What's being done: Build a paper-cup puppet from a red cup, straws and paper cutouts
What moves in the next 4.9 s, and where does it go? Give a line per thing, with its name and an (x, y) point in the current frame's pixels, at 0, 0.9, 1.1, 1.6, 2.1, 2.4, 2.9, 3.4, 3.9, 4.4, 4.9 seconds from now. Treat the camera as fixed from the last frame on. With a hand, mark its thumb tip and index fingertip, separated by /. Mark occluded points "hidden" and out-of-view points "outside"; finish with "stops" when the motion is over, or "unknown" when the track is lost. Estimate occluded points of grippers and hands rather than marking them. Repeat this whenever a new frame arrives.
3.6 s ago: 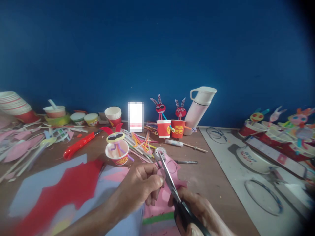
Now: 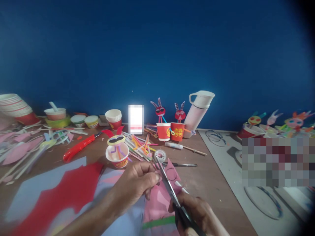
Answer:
black-handled scissors: (174, 198) (174, 198) (177, 193) (196, 188) (196, 185) (198, 183) (178, 190) (171, 186) stops
pink paper sheet with scalloped edges: hidden (165, 182) (165, 178) (164, 181) (163, 178) (161, 173) (143, 157) stops
right hand: (184, 230)/(170, 216) (185, 234)/(173, 218) (187, 227)/(174, 210) (182, 209)/(184, 197) (182, 207)/(186, 193) (179, 199)/(187, 189) (179, 220)/(173, 199) (164, 193)/(168, 199) (167, 209)/(166, 202) (168, 192)/(168, 201) (171, 202)/(169, 203)

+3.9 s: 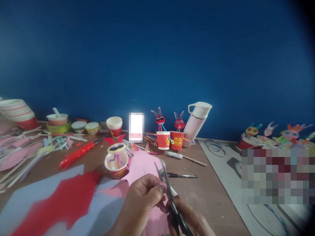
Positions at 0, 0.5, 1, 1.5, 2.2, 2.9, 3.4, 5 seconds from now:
black-handled scissors: (170, 199) (171, 198) (171, 198) (171, 198) (170, 199) (171, 200) hidden (199, 189)
small pink paper cutout: (163, 187) (163, 188) (163, 188) (163, 187) (161, 188) (159, 187) (159, 187) (146, 197)
left hand: (168, 182)/(162, 192) (167, 185)/(162, 192) (167, 187)/(164, 193) (166, 188)/(163, 194) (163, 190)/(161, 193) (161, 190)/(161, 192) (159, 186)/(160, 190) (147, 195)/(146, 206)
right hand: (167, 225)/(166, 217) (168, 206)/(167, 216) (171, 216)/(168, 218) outside/(166, 222) (179, 232)/(169, 222) (177, 230)/(171, 224) unknown

